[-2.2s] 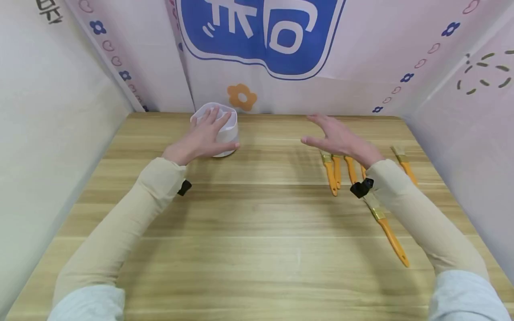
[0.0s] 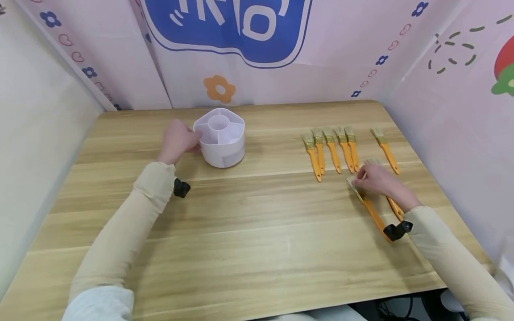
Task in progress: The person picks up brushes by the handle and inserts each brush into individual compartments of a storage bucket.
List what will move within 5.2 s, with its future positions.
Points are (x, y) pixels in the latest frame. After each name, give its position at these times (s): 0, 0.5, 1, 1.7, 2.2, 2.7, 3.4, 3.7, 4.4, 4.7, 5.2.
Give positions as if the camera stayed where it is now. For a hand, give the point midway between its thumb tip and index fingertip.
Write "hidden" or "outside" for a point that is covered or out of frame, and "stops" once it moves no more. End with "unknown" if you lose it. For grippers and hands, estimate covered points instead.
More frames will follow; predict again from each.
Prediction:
white compartmented storage bucket: (221, 138) (251, 153) (258, 157) (258, 157) (258, 157) (258, 157) (256, 158) (256, 159) hidden hidden hidden
large orange-handled brush: (370, 209) (371, 208) (370, 208) (349, 183) (311, 133) (285, 125) (270, 152) (268, 146) (270, 147) (271, 146) (272, 151)
left hand: (192, 139) (221, 152) (227, 156) (231, 143) (236, 145) stops
right hand: (348, 182) (355, 193) (355, 196) (334, 168) (303, 124) (279, 113) (260, 141) (260, 145) (260, 147) (263, 144) (266, 139)

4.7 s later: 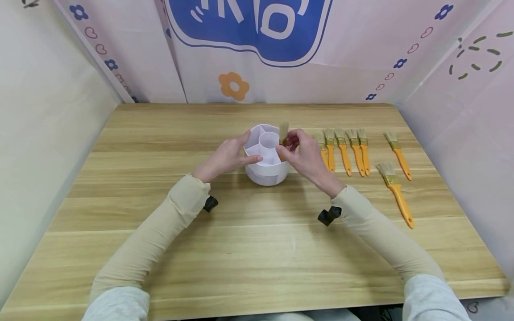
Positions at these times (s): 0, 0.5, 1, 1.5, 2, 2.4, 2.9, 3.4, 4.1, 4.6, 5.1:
wide orange-handled brush: (397, 193) (397, 193) (397, 193) (397, 193) (397, 193) (411, 192) (410, 193) (400, 177) (376, 160) (361, 155) (352, 151)
right hand: (274, 143) (278, 138) (302, 138) (353, 154) unknown

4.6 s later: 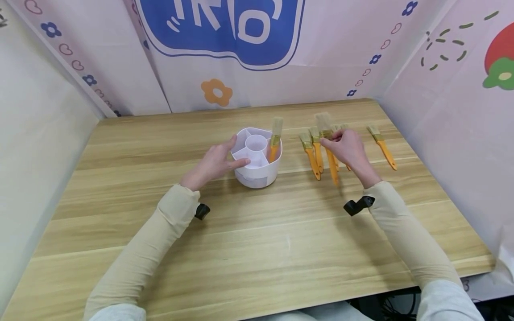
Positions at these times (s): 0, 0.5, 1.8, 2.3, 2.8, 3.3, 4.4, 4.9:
wide orange-handled brush: (330, 151) (320, 147) (306, 118) (288, 129) (275, 146) (272, 147) (276, 151) (271, 157)
right hand: (318, 142) (311, 138) (297, 117) (282, 124) (268, 142) (263, 150) (274, 146) (298, 143)

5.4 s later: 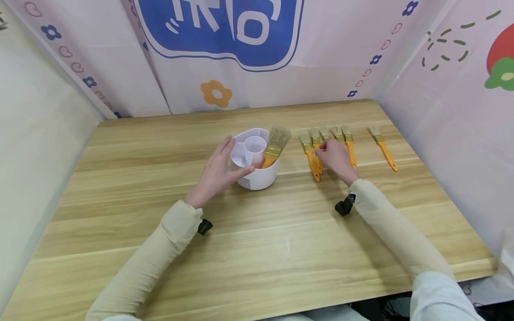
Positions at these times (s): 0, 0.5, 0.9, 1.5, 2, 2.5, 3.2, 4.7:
small orange-handled brush: (310, 158) (310, 158) (310, 160) (307, 161) (311, 160) (312, 155) (312, 153) (299, 116)
right hand: (311, 150) (306, 151) (300, 150) (297, 151) (299, 149) (302, 144) (304, 143) (291, 110)

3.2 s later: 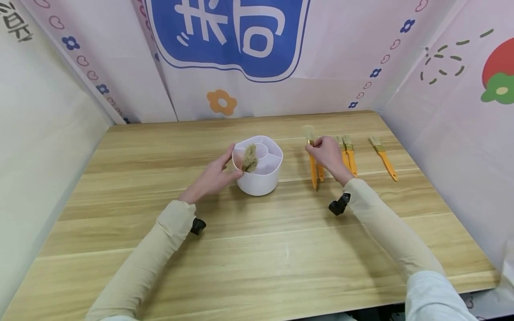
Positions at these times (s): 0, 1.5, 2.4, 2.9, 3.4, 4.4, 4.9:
small orange-handled brush: (312, 159) (300, 124) (265, 146) (257, 158) (255, 160) stops
right hand: (305, 150) (293, 118) (258, 142) (249, 154) (248, 159) (255, 159) (292, 148)

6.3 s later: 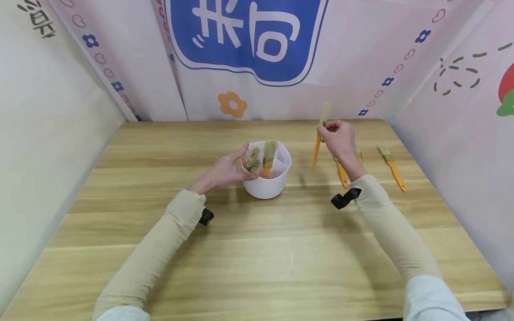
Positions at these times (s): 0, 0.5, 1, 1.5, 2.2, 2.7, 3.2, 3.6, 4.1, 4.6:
small orange-handled brush: (320, 135) (304, 129) (284, 135) (274, 157) (270, 162) (263, 162) stops
right hand: (312, 129) (298, 120) (281, 128) (272, 149) (270, 158) (280, 156) unknown

